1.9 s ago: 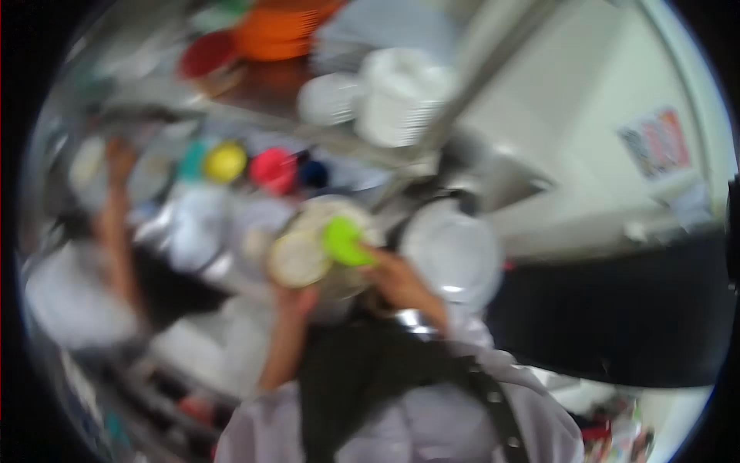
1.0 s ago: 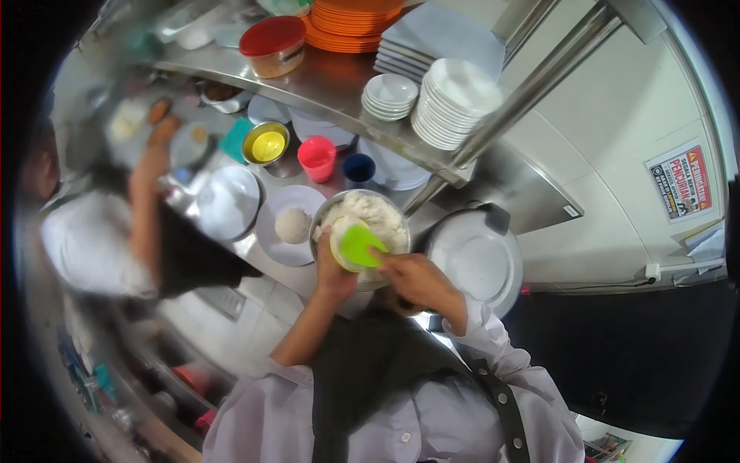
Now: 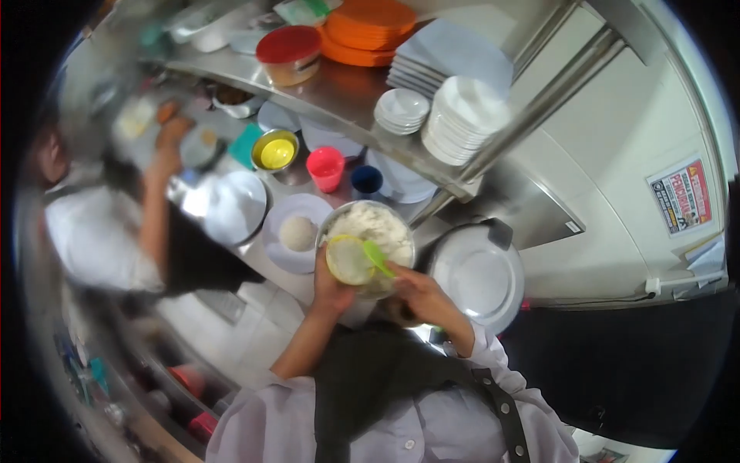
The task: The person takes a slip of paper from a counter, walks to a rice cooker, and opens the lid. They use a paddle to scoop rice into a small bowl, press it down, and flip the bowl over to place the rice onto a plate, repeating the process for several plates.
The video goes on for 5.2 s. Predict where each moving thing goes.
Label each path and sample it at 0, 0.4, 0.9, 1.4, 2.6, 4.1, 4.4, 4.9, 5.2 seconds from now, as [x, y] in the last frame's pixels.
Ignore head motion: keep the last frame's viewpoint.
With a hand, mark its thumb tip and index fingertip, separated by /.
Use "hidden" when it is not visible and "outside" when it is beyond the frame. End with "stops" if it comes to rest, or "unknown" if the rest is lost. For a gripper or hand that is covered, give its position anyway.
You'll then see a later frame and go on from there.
green rice paddle: [378, 258] [369, 265] [362, 263] [390, 247] [382, 260] [378, 262] [369, 262] [366, 265] [350, 270]
small yellow bowl: [350, 259] [348, 258] [355, 263] [273, 246] [237, 197] [251, 230] [250, 236] [227, 238] [208, 198]
left hand: [323, 241]/[348, 230] [325, 243]/[352, 232] [334, 250]/[356, 239] [247, 245]/[265, 227] [253, 198]/[229, 183] [207, 232]/[210, 229] [257, 244]/[237, 245] [224, 240]/[220, 232] [205, 201]/[195, 188]
right hand: [395, 280]/[386, 260] [385, 293]/[379, 271] [378, 294]/[372, 270] [406, 276]/[400, 253] [391, 291]/[392, 263] [388, 290]/[386, 262] [379, 289]/[377, 260] [379, 291]/[382, 253] [367, 298]/[365, 262]

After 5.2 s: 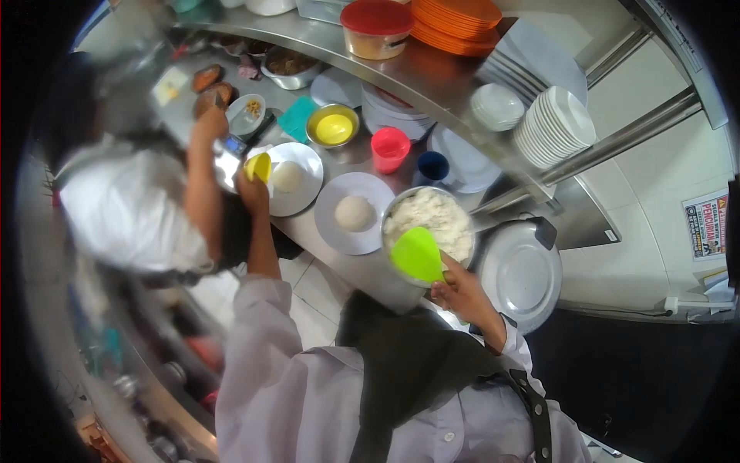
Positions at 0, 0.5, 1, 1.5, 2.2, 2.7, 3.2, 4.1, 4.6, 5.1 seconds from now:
green rice paddle: [420, 257] [366, 263] [318, 200] [314, 192] [318, 176] [265, 171] [267, 150] [281, 147] [306, 154] [345, 159]
small yellow bowl: [258, 169] [292, 173] [294, 181] [295, 183] [290, 177] [279, 181] [269, 180] [270, 178] [275, 177] [311, 169]
white round plate: [286, 178] [286, 178] [286, 178] [286, 178] [286, 178] [286, 178] [267, 182] [256, 156] [255, 163] [279, 178]
left hand: [253, 172]/[244, 158] [302, 179]/[293, 161] [300, 171]/[301, 163] [298, 169]/[300, 164] [288, 168]/[277, 155] [265, 200]/[266, 203] [247, 180]/[250, 169] [257, 156]/[250, 146] [238, 167]/[239, 158] [250, 185]/[251, 181]
right hand: [434, 286]/[435, 250] [380, 285]/[377, 252] [325, 213]/[325, 215] [308, 192]/[310, 196] [320, 199]/[322, 191] [277, 181]/[274, 165] [267, 174]/[274, 168] [264, 164]/[262, 160] [287, 166]/[282, 162] [333, 162]/[309, 159]

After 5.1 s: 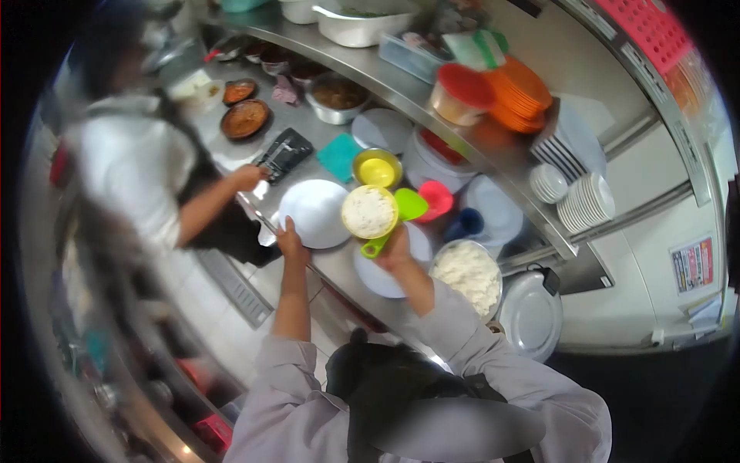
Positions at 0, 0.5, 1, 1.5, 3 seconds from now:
green rice paddle: [405, 208] [406, 227] [408, 266] [452, 284] [474, 282]
small yellow bowl: [370, 213] [360, 245] [384, 259] [446, 273] [469, 280]
left hand: [288, 216]/[286, 211] [334, 238]/[350, 227] [355, 256]/[369, 237] [431, 272]/[437, 251] [453, 262]/[473, 258]
right hand: [393, 209]/[369, 202] [388, 230]/[367, 226] [421, 300]/[420, 268] [463, 320]/[457, 289] [488, 321]/[478, 286]

